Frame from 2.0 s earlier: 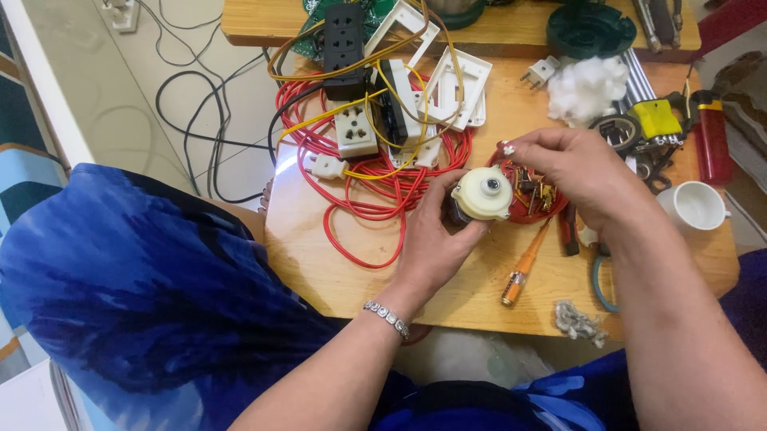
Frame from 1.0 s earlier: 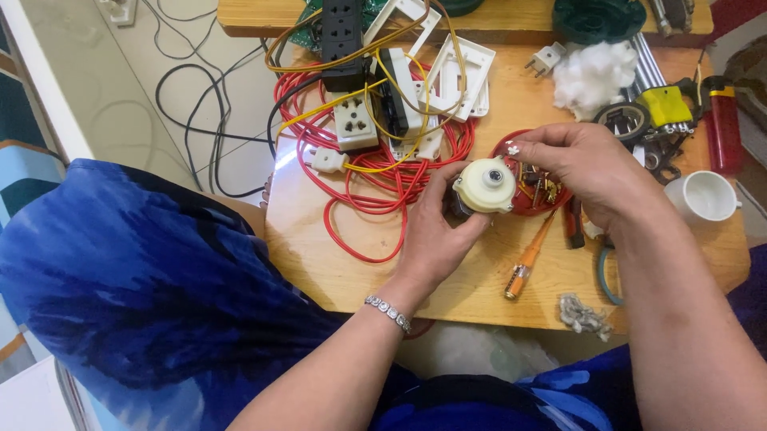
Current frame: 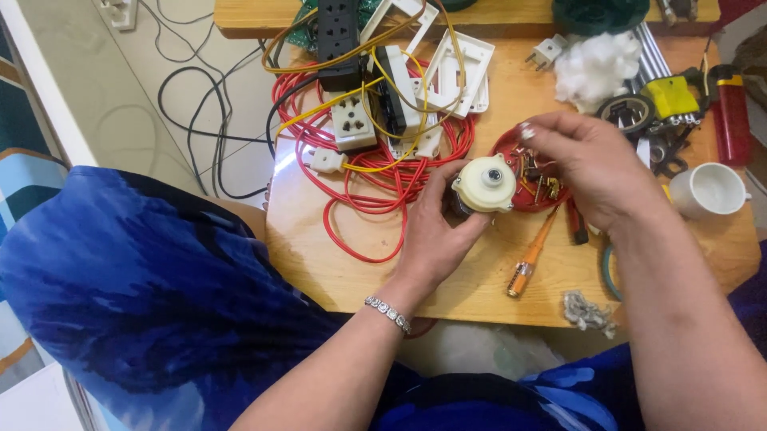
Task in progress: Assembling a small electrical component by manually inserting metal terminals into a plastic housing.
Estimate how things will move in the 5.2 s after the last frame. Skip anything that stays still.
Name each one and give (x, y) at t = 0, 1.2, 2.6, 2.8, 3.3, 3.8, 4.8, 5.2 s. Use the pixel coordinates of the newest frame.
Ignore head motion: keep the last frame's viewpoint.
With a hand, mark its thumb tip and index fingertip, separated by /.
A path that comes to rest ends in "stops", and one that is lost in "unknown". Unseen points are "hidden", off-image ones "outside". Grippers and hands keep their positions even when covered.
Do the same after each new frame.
right hand: (528, 136)/(518, 134) (581, 172)/(544, 154) (579, 174)/(541, 171) (581, 174)/(547, 183) (585, 180)/(545, 177) (569, 178)/(546, 172) (540, 153)/(527, 140) (522, 157)/(513, 148)

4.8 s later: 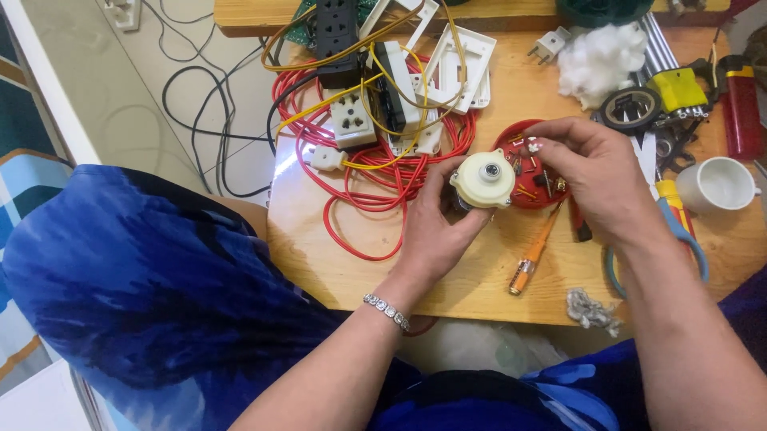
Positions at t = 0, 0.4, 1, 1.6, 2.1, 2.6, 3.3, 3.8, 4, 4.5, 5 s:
right hand: (538, 148)/(525, 136) (520, 153)/(511, 144) (512, 158)/(513, 154) (523, 150)/(518, 153) (508, 153)/(509, 157) (512, 156)/(510, 149) (502, 155)/(502, 148) (526, 125)/(506, 149) (529, 141)/(507, 144) (515, 158)/(503, 148) (513, 156)/(502, 147)

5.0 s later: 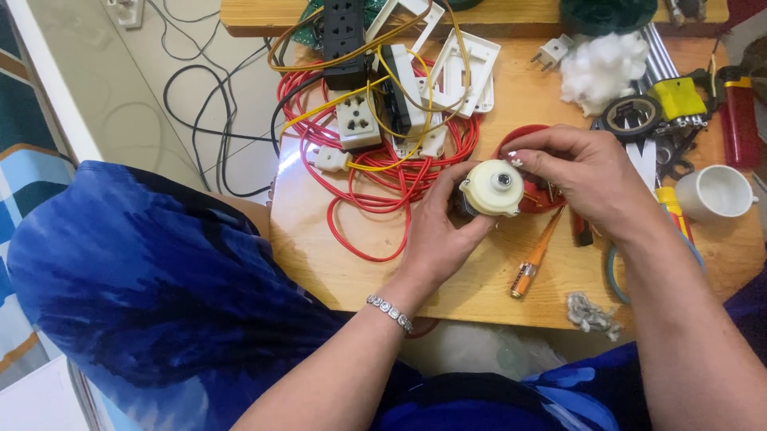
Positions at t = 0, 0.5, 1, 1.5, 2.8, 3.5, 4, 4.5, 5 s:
small motor with cream plastic housing: (491, 190) (491, 189) (457, 184) (463, 184) (494, 191) stops
left hand: (491, 219)/(475, 166) (494, 219)/(471, 168) (481, 208)/(446, 166) (485, 207)/(450, 166) (495, 221)/(480, 172) stops
right hand: (521, 159)/(509, 150) (521, 167)/(513, 157) (500, 168)/(496, 155) (491, 189)/(483, 180) (533, 158)/(524, 166) (529, 156)/(520, 164) (523, 158)/(517, 156) stops

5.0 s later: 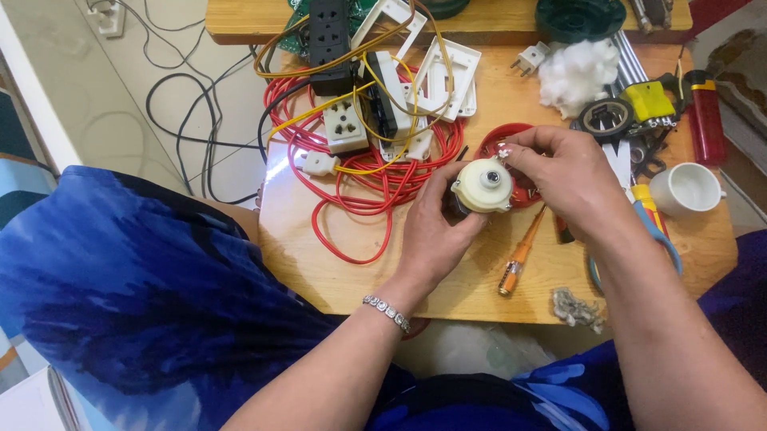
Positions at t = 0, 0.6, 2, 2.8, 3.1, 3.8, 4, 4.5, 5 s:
small motor with cream plastic housing: (483, 187) (482, 187) (463, 182) (463, 185) (460, 187) (461, 184) (463, 184) (458, 173) (458, 170)
orange tester screwdriver: (519, 255) (519, 255) (519, 255) (519, 255) (519, 255) (519, 255) (519, 255) (519, 255) (536, 246)
left hand: (486, 215)/(467, 169) (483, 214)/(466, 169) (484, 204)/(446, 160) (468, 176)/(452, 160) (448, 162)/(448, 161) (443, 164)/(448, 159) (444, 162)/(449, 159) (435, 159)/(449, 154) (434, 151)/(437, 149)
right hand: (510, 155)/(505, 156) (510, 154)/(502, 153) (488, 205)/(487, 196) (493, 192)/(488, 189) (490, 192)/(484, 189) (522, 179)/(523, 176) (525, 174)/(525, 170) (579, 180)/(583, 183) (524, 230)/(531, 231)

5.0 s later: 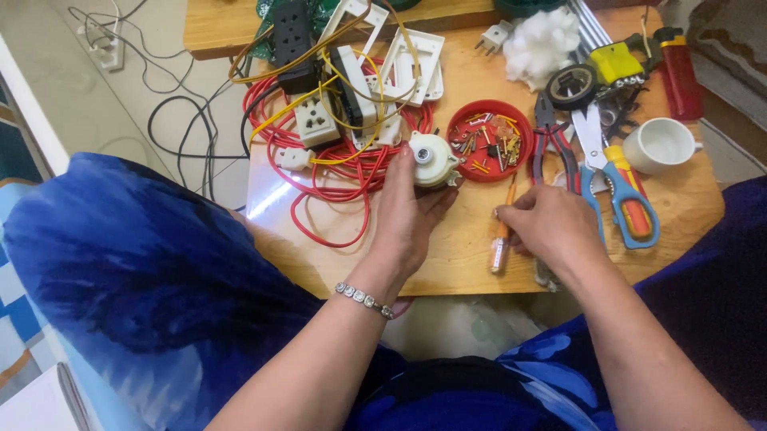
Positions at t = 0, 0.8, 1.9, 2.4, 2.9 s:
orange tester screwdriver: (503, 230) (491, 210) (496, 160) (530, 161) (551, 194)
left hand: (403, 145)/(412, 144) (408, 150)/(413, 147) (423, 141)/(428, 132) (409, 138)/(419, 129) (412, 138)/(427, 136)
right hand: (504, 217)/(515, 218) (476, 181)/(468, 168) (481, 145)/(468, 139) (509, 178)/(508, 175) (538, 210)/(540, 202)

